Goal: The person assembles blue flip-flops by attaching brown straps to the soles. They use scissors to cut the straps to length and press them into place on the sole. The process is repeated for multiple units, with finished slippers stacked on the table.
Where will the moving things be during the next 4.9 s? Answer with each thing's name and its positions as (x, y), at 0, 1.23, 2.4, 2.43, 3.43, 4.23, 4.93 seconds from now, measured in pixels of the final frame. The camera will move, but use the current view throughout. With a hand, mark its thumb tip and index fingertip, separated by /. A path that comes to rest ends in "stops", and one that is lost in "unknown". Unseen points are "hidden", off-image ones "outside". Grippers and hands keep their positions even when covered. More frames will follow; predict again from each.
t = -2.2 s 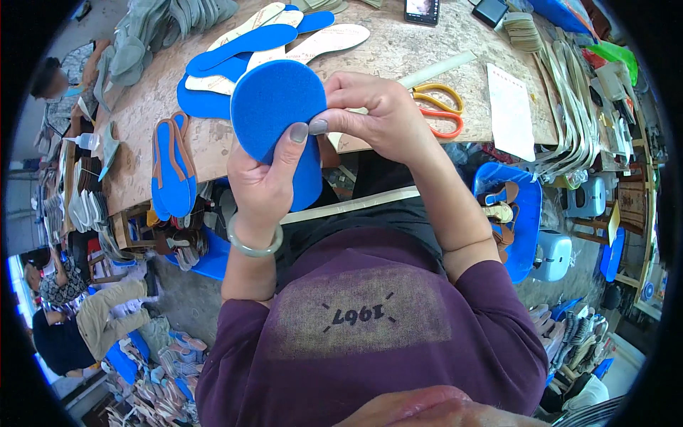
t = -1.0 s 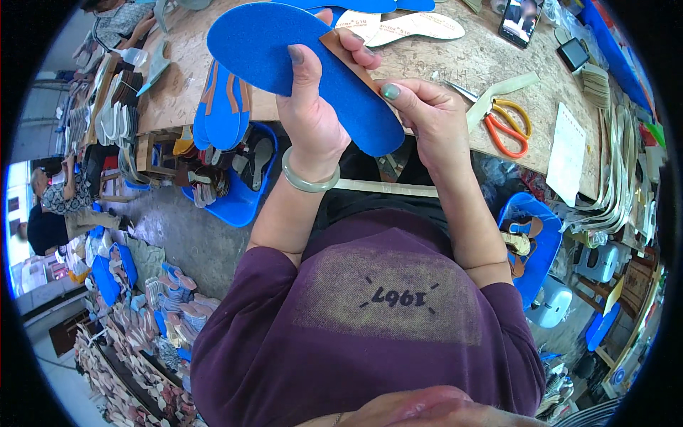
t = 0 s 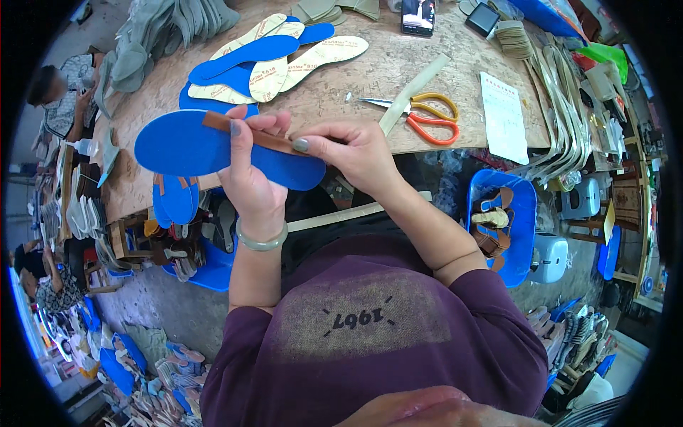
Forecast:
blue insole: (219, 149) hidden (290, 153) (290, 152) (292, 165) (279, 125) (266, 138)
brown strap strip: (283, 144) (283, 130) (309, 137) (308, 136) (291, 145) (300, 125) (303, 143)
left hand: (231, 125)/(242, 108) (292, 128)/(291, 109) (256, 102)/(281, 92) (255, 102)/(281, 94) (268, 117)/(250, 96) (285, 118)/(296, 101) (268, 128)/(281, 118)
right hand: (302, 144)/(295, 139) (287, 131)/(287, 120) (309, 124)/(304, 117) (306, 127)/(302, 120) (302, 147)/(297, 140) (306, 123)/(297, 119) (313, 147)/(308, 139)

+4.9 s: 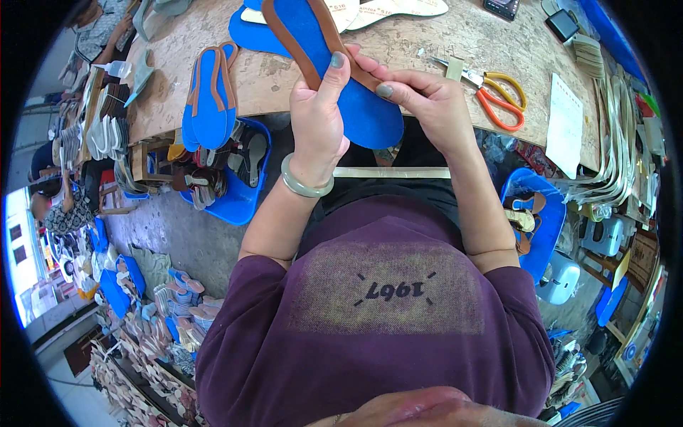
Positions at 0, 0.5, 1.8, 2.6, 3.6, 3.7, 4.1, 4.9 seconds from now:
blue insole: (333, 66) (323, 62) (275, 45) (321, 48) (297, 61) (265, 71) (212, 66) (212, 66)
brown strap strip: (371, 82) (358, 87) (352, 13) (401, 23) (387, 40) (386, 41) (403, 28) (449, 37)
orange and yellow scissors: (489, 92) (489, 92) (476, 82) (368, 100) (490, 85) stops
left hand: (339, 55)/(354, 50) (353, 85)/(355, 68) (291, 42)/(305, 37) (325, 66)/(313, 56) (324, 70)/(330, 60) (285, 77)/(287, 70) outside outside
right hand: (382, 89)/(377, 80) (369, 91)/(364, 85) (505, 103)/(493, 62) (347, 118)/(359, 95) (339, 74)/(330, 80) (316, 87)/(320, 97) (345, 95)/(327, 82) (379, 101)/(370, 83)

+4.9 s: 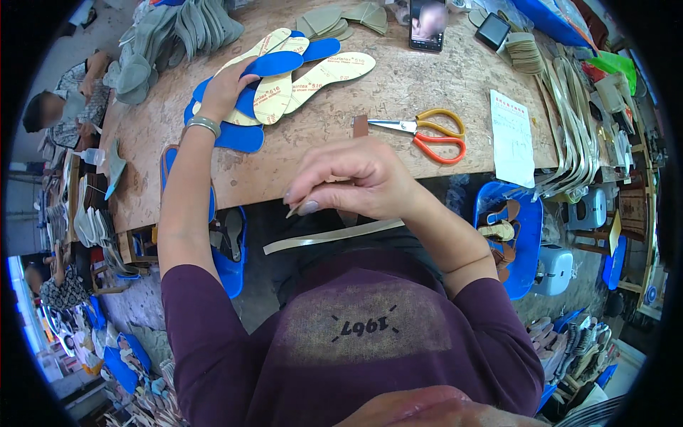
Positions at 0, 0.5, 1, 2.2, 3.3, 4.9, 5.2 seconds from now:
blue insole: (261, 66) (186, 47) (270, 204) (281, 219) (292, 222) (240, 267) (233, 282)
brown strap strip: (359, 128) (344, 194) (352, 201) (344, 175) (331, 169) (291, 208) (261, 187)
left hand: (255, 74)/(253, 57) (161, 31)/(190, 28) (266, 121)/(305, 92) (289, 157)/(304, 138) (286, 163)/(306, 134) (263, 203)/(259, 171) (251, 210)/(256, 175)
right hand: (308, 209)/(297, 198) (340, 212)/(356, 189) (339, 174)/(326, 159) (338, 145)/(330, 137) (337, 169)/(328, 157) (319, 219)/(315, 210) (309, 225)/(307, 217)

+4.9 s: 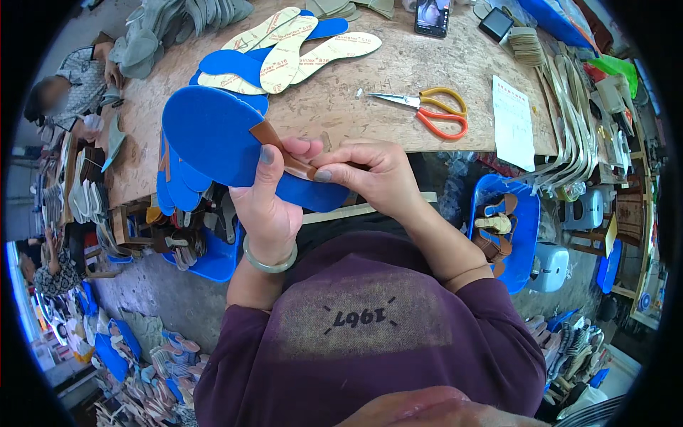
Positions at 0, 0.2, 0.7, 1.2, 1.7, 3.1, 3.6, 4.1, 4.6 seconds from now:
blue insole: (245, 152) (235, 148) (226, 151) (261, 132) (355, 135) (325, 142) (318, 142) (309, 142) (297, 148)
brown strap strip: (293, 162) (265, 137) (244, 139) (305, 140) (387, 141) (329, 113) (328, 117) (316, 124) (329, 137)
left hand: (267, 145)/(265, 119) (255, 148)/(263, 119) (245, 152)/(260, 133) (304, 157)/(322, 147) (350, 147)/(342, 138) (293, 93)/(321, 89) (311, 97)/(324, 96) (289, 89)/(306, 94) (298, 125)/(312, 119)
right hand: (321, 175)/(317, 166) (311, 178)/(309, 170) (326, 176)/(319, 165) (356, 164)/(357, 153) (359, 118)/(346, 106) (342, 122)/(340, 113) (342, 122)/(336, 115) (331, 138)/(329, 128) (347, 138)/(341, 132)

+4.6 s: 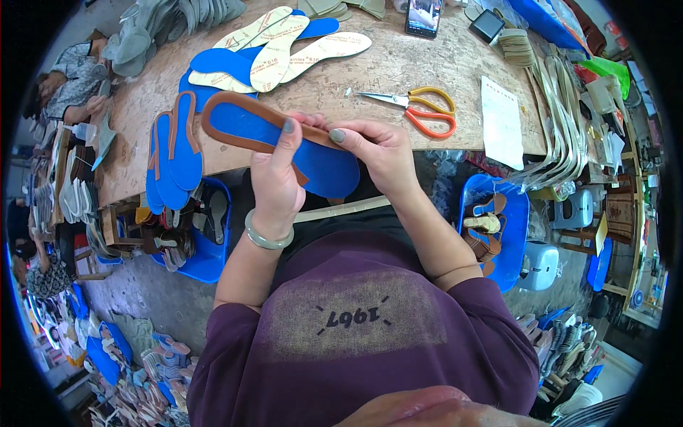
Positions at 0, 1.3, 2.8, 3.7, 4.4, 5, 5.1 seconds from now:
blue insole: (286, 145) (296, 131) (290, 179) (291, 145) (321, 132) (363, 103) (361, 105)
brown strap strip: (318, 135) (331, 129) (320, 168) (312, 134) (348, 144) (374, 153) (372, 153)
orange and yellow scissors: (416, 107) (416, 107) (375, 218) (414, 109) stops
left hand: (287, 122)/(301, 116) (313, 122)/(322, 115) (328, 177)/(328, 172) (308, 135)/(328, 130) (299, 155)/(321, 136) (438, 399)/(489, 373) (446, 391)/(488, 360)
right hand: (336, 135)/(329, 129) (349, 109)/(337, 99) (361, 243)/(370, 204) (353, 133)/(348, 133) (355, 104)/(343, 94) (384, 74)/(373, 55) (383, 76)/(378, 53)

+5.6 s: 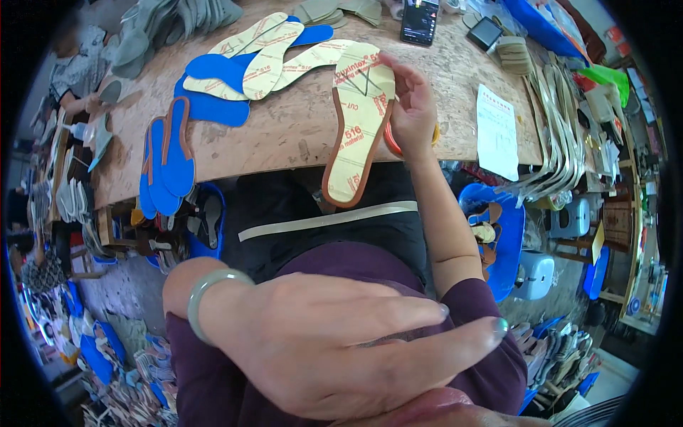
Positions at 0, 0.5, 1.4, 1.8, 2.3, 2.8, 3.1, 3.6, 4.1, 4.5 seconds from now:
blue insole: (357, 123) (367, 146) (366, 156) (369, 160) (374, 160) (365, 138) (359, 139) (366, 148) (370, 178) (370, 166)
brown strap strip: (370, 160) (382, 181) (381, 188) (385, 189) (393, 183) (373, 174) (353, 176) (356, 154) (371, 160) (380, 143)
left hand: (396, 382)/(427, 360) (405, 330)/(448, 328) (366, 284)/(399, 239) (406, 305)/(423, 299) (453, 304)/(469, 301) (373, 189)/(337, 120) (349, 185)/(338, 127) (279, 214)/(316, 101) (370, 175)/(372, 166) (371, 195)/(360, 144)
right hand: (380, 93)/(391, 64) (387, 112)/(395, 91) (384, 126)/(388, 110) (384, 131)/(390, 113) (388, 138)/(393, 119) (389, 133)/(382, 124) (378, 151)/(367, 141) (387, 153)/(378, 135) (389, 155)/(352, 132) (433, 118)/(395, 101)

